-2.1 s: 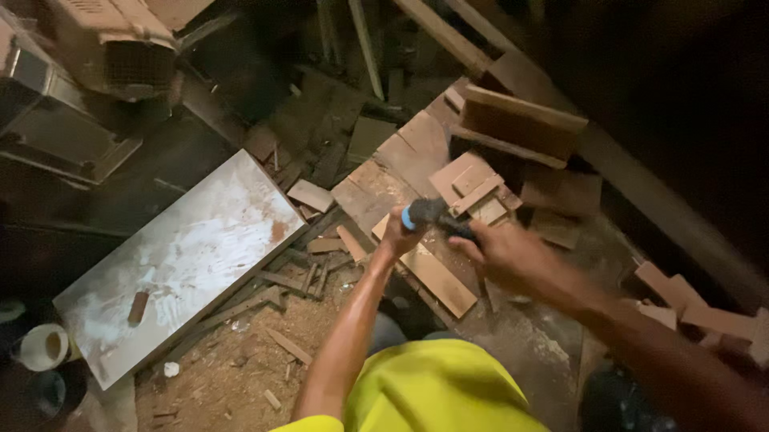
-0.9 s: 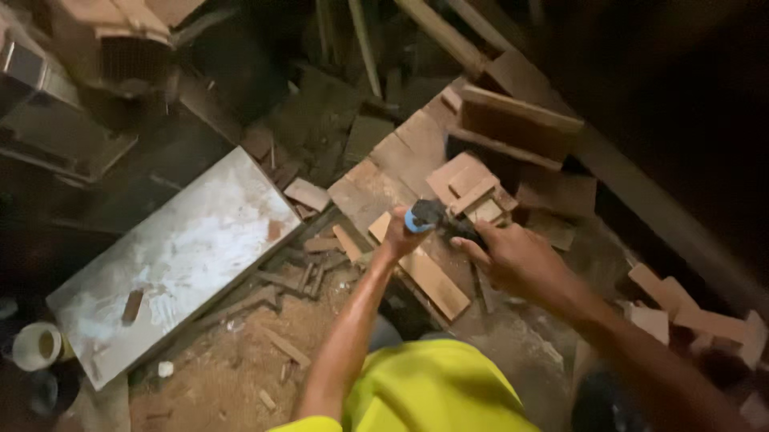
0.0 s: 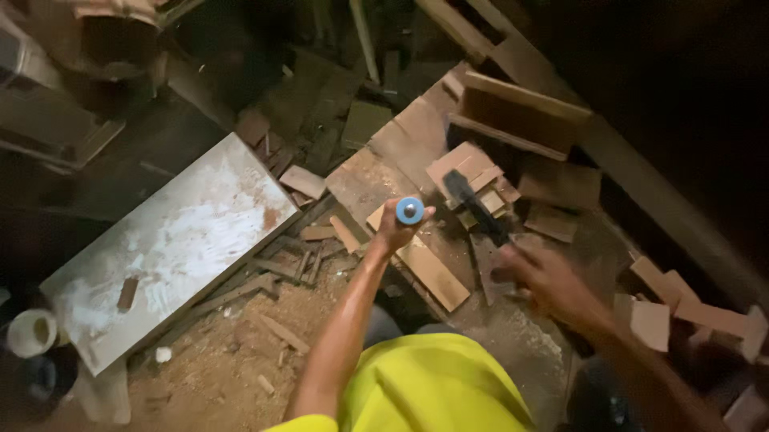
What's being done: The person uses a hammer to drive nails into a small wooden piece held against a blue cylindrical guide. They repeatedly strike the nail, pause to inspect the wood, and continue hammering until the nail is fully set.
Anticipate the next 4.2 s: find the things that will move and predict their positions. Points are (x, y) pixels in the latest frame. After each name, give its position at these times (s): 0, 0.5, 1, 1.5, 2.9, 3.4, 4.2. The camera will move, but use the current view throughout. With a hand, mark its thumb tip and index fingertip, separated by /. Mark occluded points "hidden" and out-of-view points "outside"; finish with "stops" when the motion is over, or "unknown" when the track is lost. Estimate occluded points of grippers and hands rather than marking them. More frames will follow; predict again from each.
black claw hammer: (493, 228) (499, 249) (480, 245) (480, 236) (493, 232) (488, 254) (500, 246)
left hand: (432, 208)/(415, 220) (437, 209)/(419, 219) (435, 212)/(425, 216) (437, 210)/(420, 217) (440, 208)/(429, 216) (435, 215)/(432, 206) (437, 210)/(423, 215)
right hand: (507, 248)/(511, 272) (485, 281)/(493, 285) (482, 285)/(482, 287) (480, 270)/(492, 275) (483, 264)/(494, 272) (464, 275)/(473, 272) (474, 274)/(489, 285)

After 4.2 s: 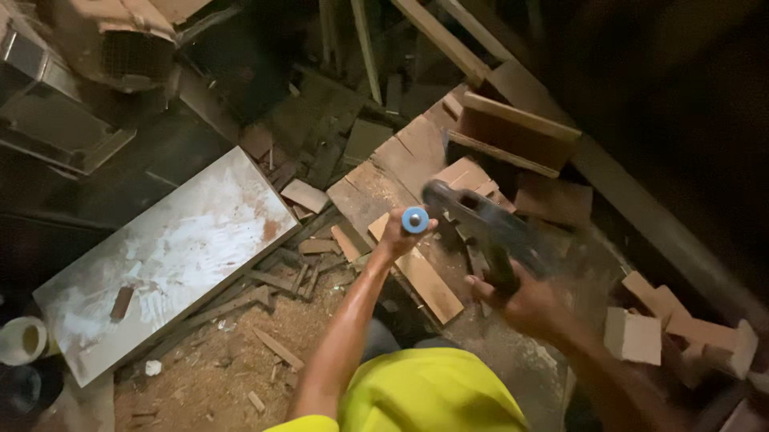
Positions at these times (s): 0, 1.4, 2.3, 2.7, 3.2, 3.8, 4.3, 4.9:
black claw hammer: (496, 257) (472, 264) (470, 270) (472, 270) (473, 279) (467, 292) (502, 265) (478, 315)
left hand: (435, 223)/(421, 227) (433, 228)/(434, 216) (434, 227)/(426, 226) (433, 224)/(427, 227) (431, 227)/(424, 226) (431, 216)/(415, 226) (437, 223)/(420, 228) (441, 227)/(425, 233)
right hand: (472, 283)/(485, 295) (463, 293)/(472, 296) (466, 298)/(468, 298) (456, 296)/(470, 299) (466, 300)/(472, 307) (463, 318)/(468, 318) (482, 300)/(488, 305) (467, 315)/(460, 300)

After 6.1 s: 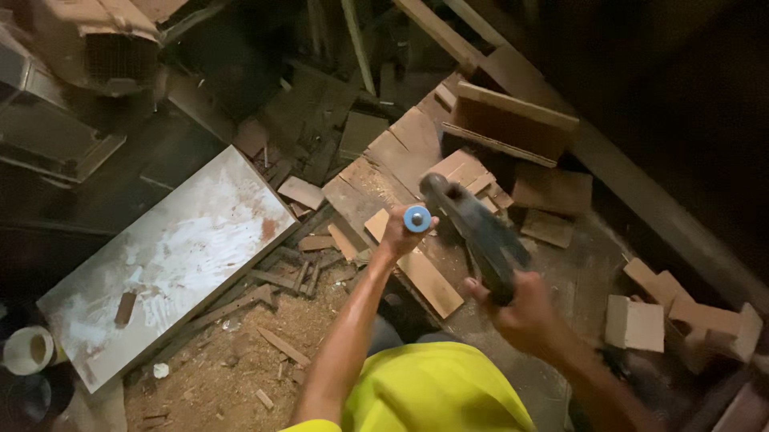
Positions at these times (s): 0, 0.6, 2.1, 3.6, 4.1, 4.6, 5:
black claw hammer: (493, 266) (516, 283) (526, 298) (502, 266) (530, 266) (508, 273) (529, 263)
chisel with blue-capped handle: (417, 220) (353, 221) (389, 232) (417, 235) stops
left hand: (436, 220)/(421, 224) (375, 213)/(372, 223) (410, 221)/(404, 232) (432, 227)/(423, 233) stops
right hand: (476, 291)/(485, 293) (505, 306)/(515, 312) (508, 318)/(518, 330) (492, 288)/(492, 283) (487, 280)/(498, 292) (466, 282)/(470, 284) (482, 280)/(491, 284)

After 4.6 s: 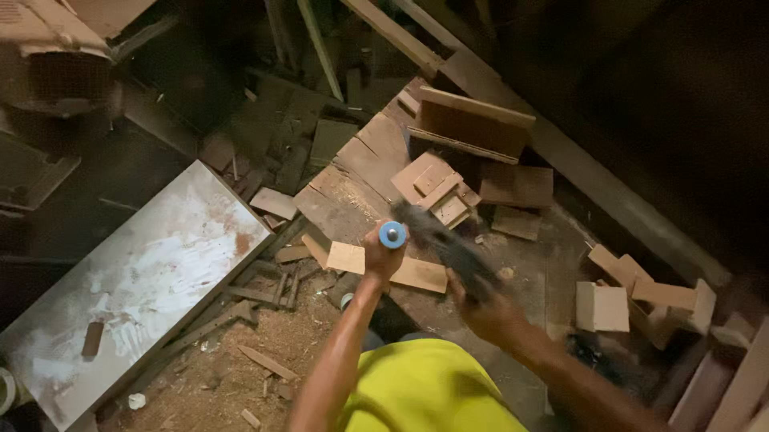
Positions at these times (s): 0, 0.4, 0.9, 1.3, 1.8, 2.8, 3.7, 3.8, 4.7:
black claw hammer: (469, 274) (482, 266) (447, 266) (453, 260) (480, 259) (516, 265) stops
chisel with blue-capped handle: (393, 235) (395, 234) (394, 234) (392, 232) (374, 230) (321, 246) (351, 252) (361, 251) (371, 286)
small light wooden plank: (394, 268) (394, 268) (394, 268) (394, 268) (394, 268) (374, 262) (382, 211) (398, 228) (428, 292)
left hand: (407, 229)/(398, 232) (408, 226)/(398, 233) (413, 233)/(406, 225) (410, 228)/(402, 230) (392, 219)/(384, 233) (252, 248)/(272, 254) (383, 242)/(380, 235) (391, 245)/(388, 247) (405, 297)/(378, 291)
right hand: (442, 279)/(446, 280) (457, 276)/(466, 279) (463, 289)/(469, 292) (454, 280)/(460, 288) (476, 278)/(491, 295) (400, 292)/(405, 257) (400, 278)/(422, 234) (408, 274)/(419, 246) (441, 282)/(439, 297)

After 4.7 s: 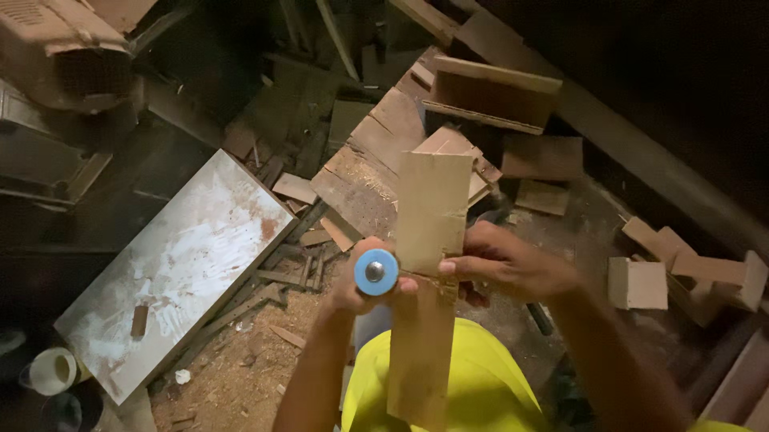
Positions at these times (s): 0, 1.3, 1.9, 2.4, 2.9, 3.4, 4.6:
chisel with blue-capped handle: (376, 272) (359, 256) (363, 257) (359, 255) (362, 257) (367, 257) (357, 266)
small light wooden plank: (427, 278) (407, 259) (409, 260) (402, 256) (405, 255) (409, 255) (405, 263)
left hand: (410, 283)/(384, 278) (395, 260)/(395, 257) (397, 259)/(390, 264) (394, 253)/(397, 245) (396, 257)/(395, 258) (400, 256)/(404, 246) (394, 269)/(395, 255)
right hand: (443, 268)/(443, 283) (422, 256)/(426, 280) (428, 268)/(421, 273) (419, 243)/(404, 239) (422, 248)/(406, 231) (425, 240)/(412, 230) (412, 263)/(406, 249)

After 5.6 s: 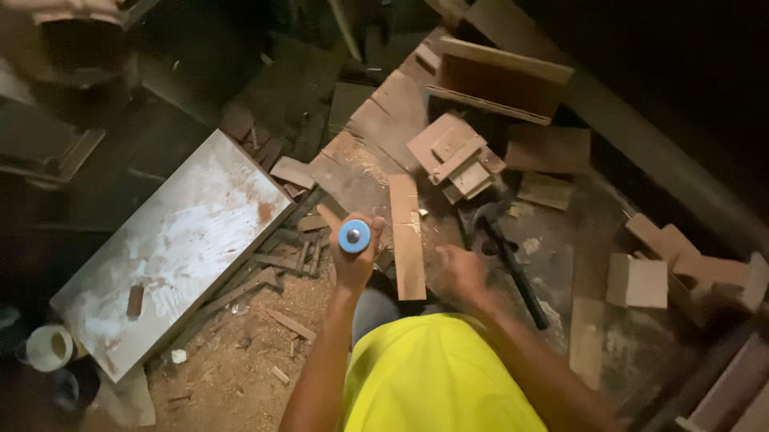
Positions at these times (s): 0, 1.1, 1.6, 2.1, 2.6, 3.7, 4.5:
black claw hammer: (511, 264) (535, 265) (518, 259) (523, 258) (529, 253) (529, 252) (474, 285)
chisel with blue-capped handle: (353, 236) (364, 230) (398, 192) (413, 189) (421, 190) (394, 214) (376, 247)
left hand: (380, 220)/(375, 236) (391, 216)/(384, 233) (429, 192)/(418, 194) (444, 186)/(427, 191) (450, 196)/(437, 197) (420, 218)/(411, 220) (399, 234)/(393, 240)
right hand: (438, 249)/(444, 251) (486, 253)/(494, 235) (508, 281)/(523, 270) (511, 280)/(534, 257) (512, 280)/(530, 260) (509, 277)/(531, 258) (474, 300)/(477, 285)

